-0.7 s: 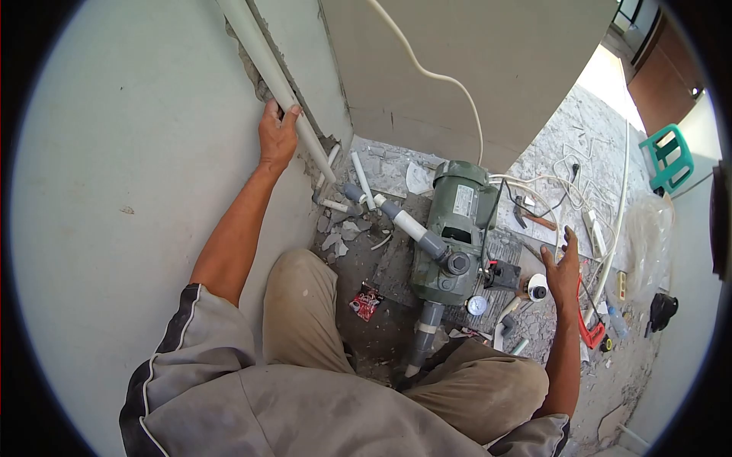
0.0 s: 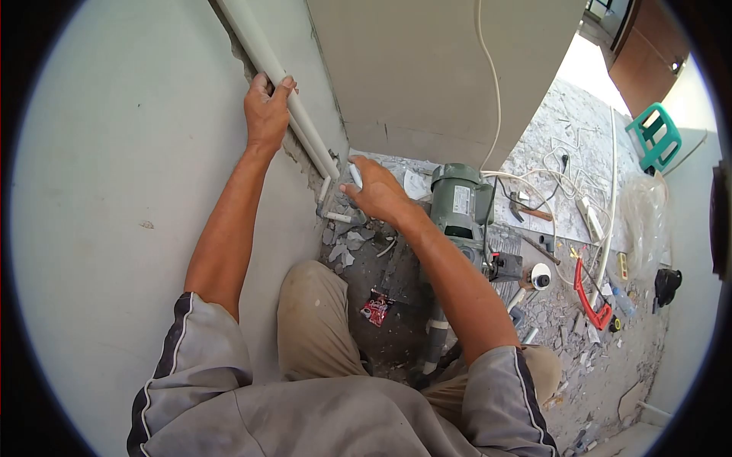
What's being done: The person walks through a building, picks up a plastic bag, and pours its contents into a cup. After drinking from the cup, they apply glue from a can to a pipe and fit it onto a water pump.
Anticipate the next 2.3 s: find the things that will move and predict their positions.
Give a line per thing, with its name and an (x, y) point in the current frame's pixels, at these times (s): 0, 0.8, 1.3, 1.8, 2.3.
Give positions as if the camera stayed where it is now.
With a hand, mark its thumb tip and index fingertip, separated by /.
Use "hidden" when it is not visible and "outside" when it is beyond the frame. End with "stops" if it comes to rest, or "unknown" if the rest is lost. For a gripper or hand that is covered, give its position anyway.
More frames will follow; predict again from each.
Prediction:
long white PVC pipe: (281, 85) (272, 67) (320, 90) (318, 105) (314, 111)
left hand: (288, 78)/(289, 80) (336, 142)/(332, 140) (358, 124)/(352, 122) (347, 126)/(342, 124) (337, 125)/(333, 124)
right hand: (346, 187)/(356, 158) (330, 177)/(343, 171) (551, 263)/(556, 261) (544, 279)/(552, 275) (547, 282)/(554, 282)

